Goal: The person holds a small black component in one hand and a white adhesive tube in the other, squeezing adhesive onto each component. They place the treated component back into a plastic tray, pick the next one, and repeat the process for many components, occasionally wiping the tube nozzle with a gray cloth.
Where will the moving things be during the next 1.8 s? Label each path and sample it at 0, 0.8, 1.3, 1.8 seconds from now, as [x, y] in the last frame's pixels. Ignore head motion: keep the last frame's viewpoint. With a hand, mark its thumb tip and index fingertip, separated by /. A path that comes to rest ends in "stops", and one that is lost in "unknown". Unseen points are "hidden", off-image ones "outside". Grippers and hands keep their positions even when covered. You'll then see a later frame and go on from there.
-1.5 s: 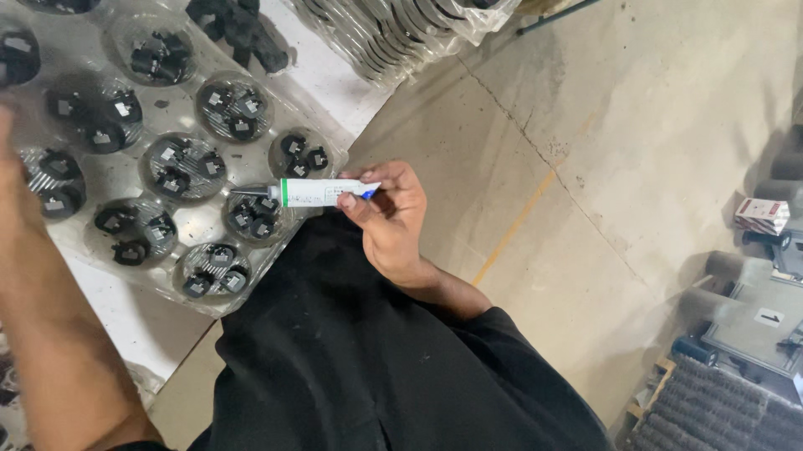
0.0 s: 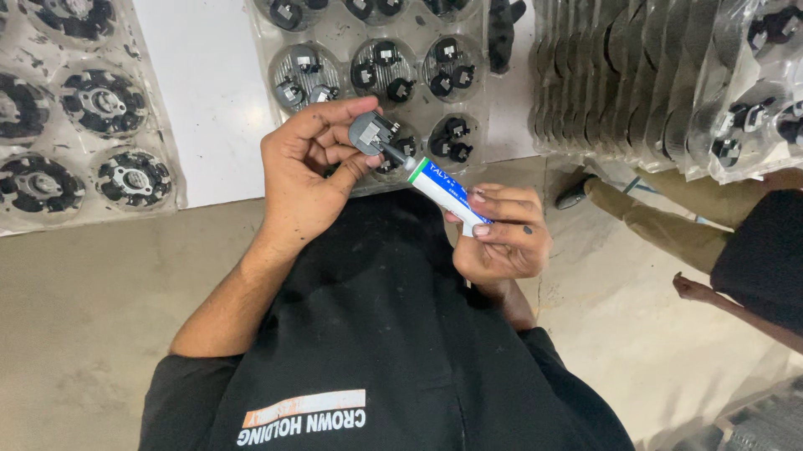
white and blue adhesive tube: [442, 188] [440, 177] [459, 173] [457, 168]
small black round component: [370, 133] [371, 118] [394, 133] [391, 130]
left hand: [373, 155]/[370, 102] [381, 142]/[372, 90] [392, 153]/[398, 111] [384, 146]/[396, 112]
right hand: [458, 200]/[488, 224] [457, 189]/[487, 213] [471, 182]/[510, 207] [468, 180]/[507, 204]

